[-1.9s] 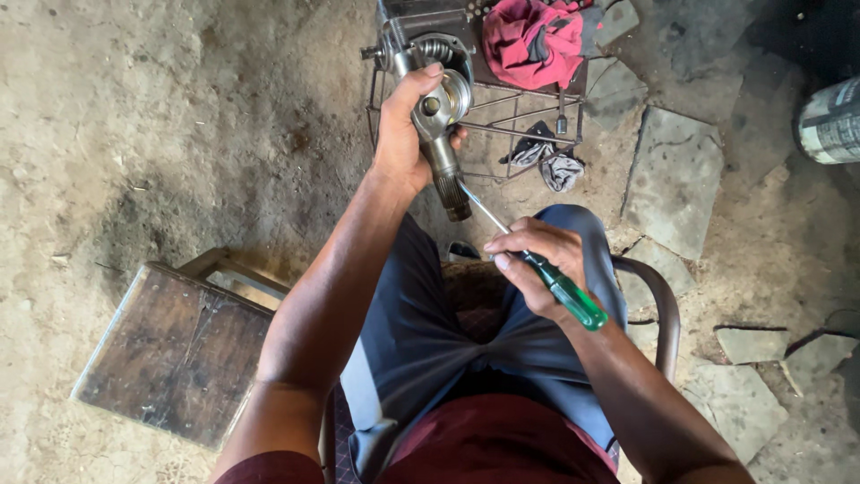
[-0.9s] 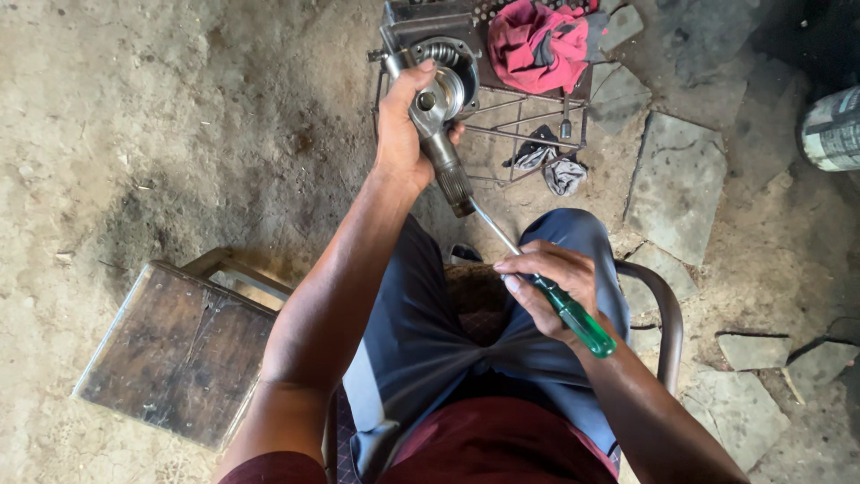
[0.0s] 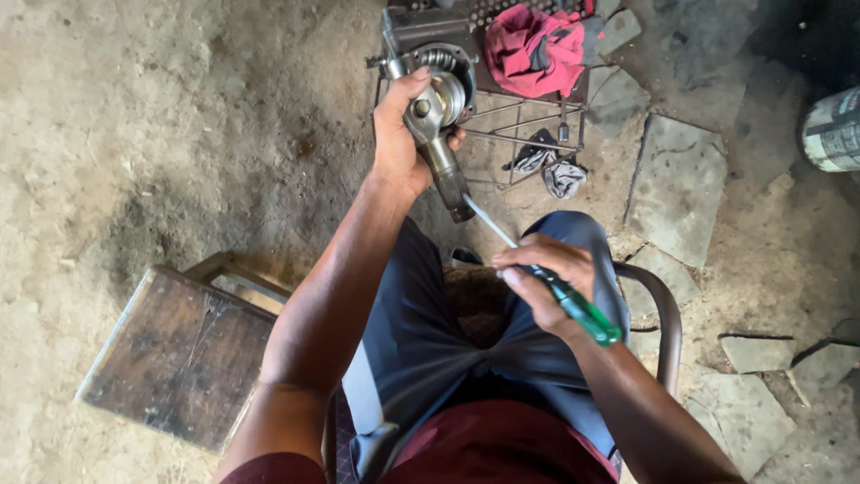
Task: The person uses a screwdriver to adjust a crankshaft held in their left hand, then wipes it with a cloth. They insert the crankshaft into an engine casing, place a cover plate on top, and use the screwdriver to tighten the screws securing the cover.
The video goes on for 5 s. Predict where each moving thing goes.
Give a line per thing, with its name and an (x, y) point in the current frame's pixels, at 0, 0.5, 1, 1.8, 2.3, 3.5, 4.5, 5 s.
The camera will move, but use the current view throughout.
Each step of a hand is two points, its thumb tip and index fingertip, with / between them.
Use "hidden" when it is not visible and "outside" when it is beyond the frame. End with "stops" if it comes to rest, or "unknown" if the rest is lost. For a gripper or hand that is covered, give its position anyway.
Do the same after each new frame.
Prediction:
steel crankshaft: (429, 125) (433, 126) (430, 125) (427, 123) (428, 124) (429, 123) (432, 125) (407, 128)
green-handled screwdriver: (544, 274) (541, 268) (533, 274) (547, 277) (550, 271) (540, 283) (530, 270) (592, 174)
left hand: (415, 74)/(445, 83) (426, 76)/(454, 90) (419, 74)/(446, 86) (414, 71)/(445, 79) (418, 76)/(450, 82) (419, 72)/(450, 84) (422, 80)/(448, 90) (390, 82)/(412, 88)
right hand: (506, 269)/(498, 260) (504, 265)/(498, 257) (499, 269)/(490, 260) (513, 277)/(505, 268) (521, 273)/(508, 265) (508, 279)/(501, 270) (499, 266)/(492, 257) (555, 175)/(561, 158)

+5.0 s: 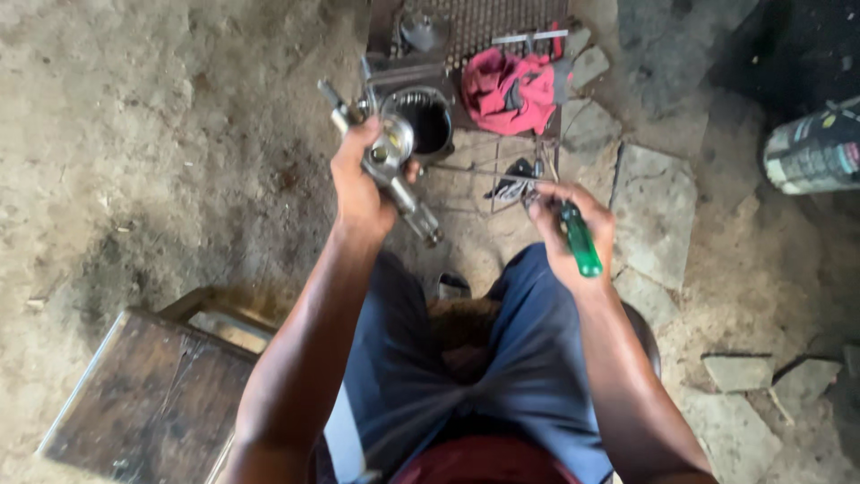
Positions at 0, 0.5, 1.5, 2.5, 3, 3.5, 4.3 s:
steel crankshaft: (384, 161) (378, 188) (363, 164) (386, 162) (406, 164) (407, 165) (383, 166)
green-handled screwdriver: (566, 211) (519, 30) (474, 48) stops
pink cloth: (511, 91) (511, 91) (482, 62) (436, 277) (452, 279) (470, 258) (457, 252)
left hand: (365, 118)/(389, 122) (358, 156)/(389, 161) (337, 135)/(370, 135) (364, 136)/(380, 128) (392, 141)/(423, 136) (393, 137)/(415, 128) (356, 146)/(395, 130)
right hand: (534, 205)/(539, 188) (525, 39)/(521, 37) (495, 110)/(498, 88) (455, 241)/(463, 224) (444, 231)/(435, 210) (482, 232)/(479, 213) (477, 215)/(467, 203)

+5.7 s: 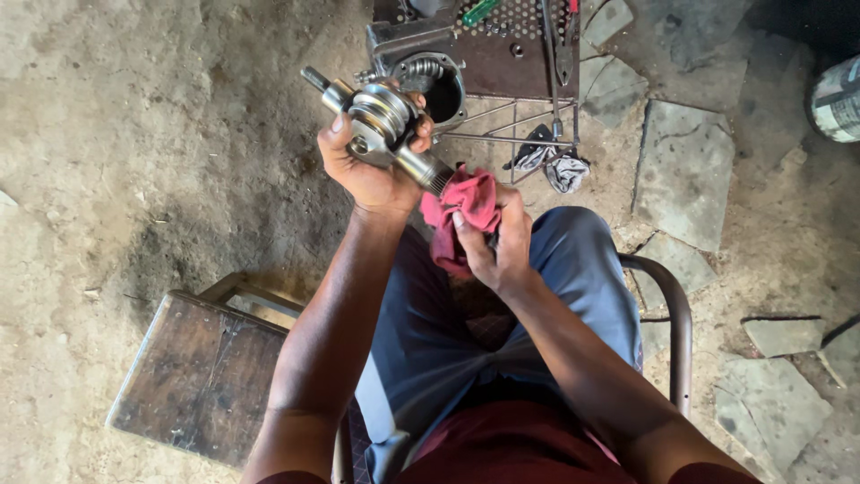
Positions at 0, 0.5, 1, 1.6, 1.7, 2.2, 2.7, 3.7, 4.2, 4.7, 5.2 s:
steel crankshaft: (379, 129) (374, 130) (385, 138) (411, 141) (412, 142) (427, 125) (431, 129) (402, 129) (405, 123) (415, 116) (405, 131)
pink cloth: (461, 215) (463, 206) (455, 213) (467, 259) (466, 266) (473, 240) (476, 240) (485, 204) (455, 221) (457, 248) (472, 219)
left hand: (337, 115)/(392, 83) (332, 116)/(380, 85) (356, 120)/(395, 98) (386, 145)/(433, 96) (380, 148)/(436, 99) (371, 96)/(430, 87) (442, 130)/(425, 90) (371, 109)/(384, 95) (396, 112)/(386, 91) (410, 123)/(410, 76) (397, 115)/(393, 102)
right hand: (459, 213)/(477, 191) (465, 210)/(482, 181) (471, 200)/(483, 201) (486, 215)/(481, 194) (487, 213)/(478, 195) (501, 206)/(506, 196) (502, 204)/(506, 197) (499, 209)/(512, 172) (499, 174)/(491, 167) (509, 191)/(493, 176) (498, 186)/(500, 171)

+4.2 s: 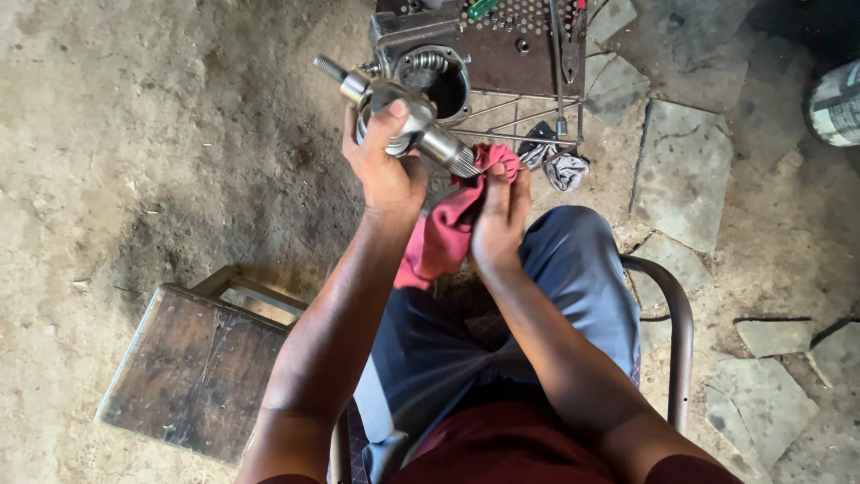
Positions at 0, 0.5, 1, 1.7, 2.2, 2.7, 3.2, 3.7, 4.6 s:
steel crankshaft: (402, 118) (413, 110) (402, 126) (396, 128) (397, 138) (394, 136) (384, 147) (391, 154) (457, 144)
pink cloth: (454, 218) (456, 245) (471, 211) (505, 213) (459, 220) (507, 218) (686, 40) (648, 24) outside
left hand: (393, 107)/(382, 85) (408, 118)/(407, 69) (394, 109)/(389, 96) (360, 115)/(375, 84) (354, 117)/(376, 103) (365, 111)/(377, 99) (360, 124)/(364, 116) (383, 141)/(373, 131) (462, 139)/(410, 85)
right hand: (499, 169)/(489, 162) (508, 186)/(492, 171) (498, 182)/(499, 167) (542, 182)/(524, 176) (492, 194)/(490, 172) (578, 163)/(557, 146) outside outside (510, 3)/outside

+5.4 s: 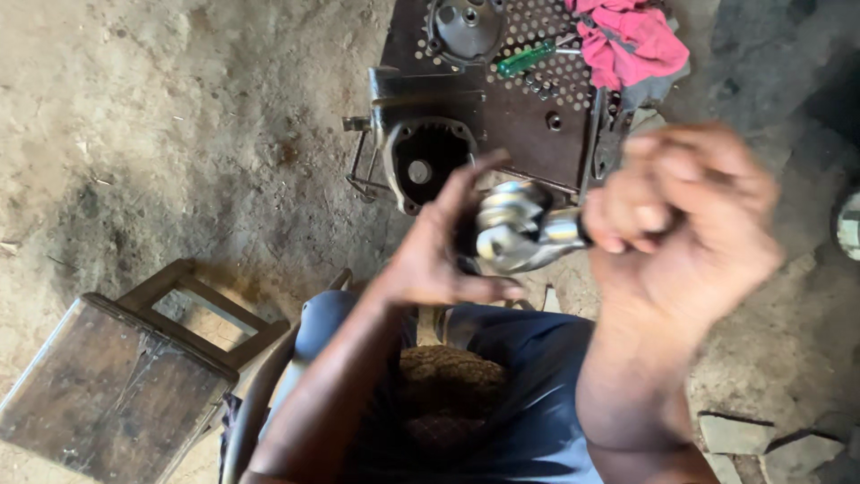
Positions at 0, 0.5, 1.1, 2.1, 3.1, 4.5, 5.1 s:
steel crankshaft: (524, 231) (508, 159) (472, 159) (443, 164) (444, 162) (440, 169) (441, 174)
dark metal engine casing: (427, 144) (427, 144) (427, 144) (407, 137) (411, 134) (423, 142) (426, 141)
left hand: (520, 298)/(503, 150) (347, 178)/(343, 181) (363, 169)/(410, 174) (380, 159)/(407, 146) (383, 159)/(409, 144) (397, 171)/(417, 160) (393, 171)/(412, 158)
right hand: (682, 165)/(652, 158) (648, 106)/(634, 100) (546, 108)/(534, 104) (472, 117)/(467, 112) (471, 125)/(465, 118) (461, 136)/(450, 111) (505, 119)/(507, 102)

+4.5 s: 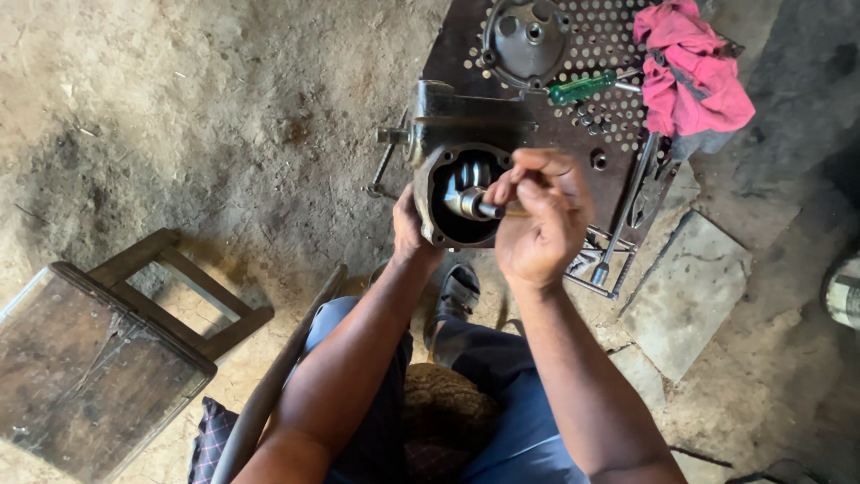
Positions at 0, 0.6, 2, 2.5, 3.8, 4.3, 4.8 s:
dark metal engine casing: (466, 169) (468, 171) (458, 171) (457, 172) (473, 179) (475, 176) (483, 181)
left hand: (416, 181)/(439, 172) (411, 180)/(434, 169) (419, 182)/(435, 177) (417, 183)/(434, 178) (376, 116)/(377, 153) (378, 112)/(382, 156) (387, 125)/(385, 153)
right hand: (529, 189)/(524, 160) (574, 171)/(582, 154) (547, 221)/(546, 187) (477, 222)/(493, 205) (584, 197)/(588, 181) (547, 197)/(549, 181) (532, 198)/(534, 183)

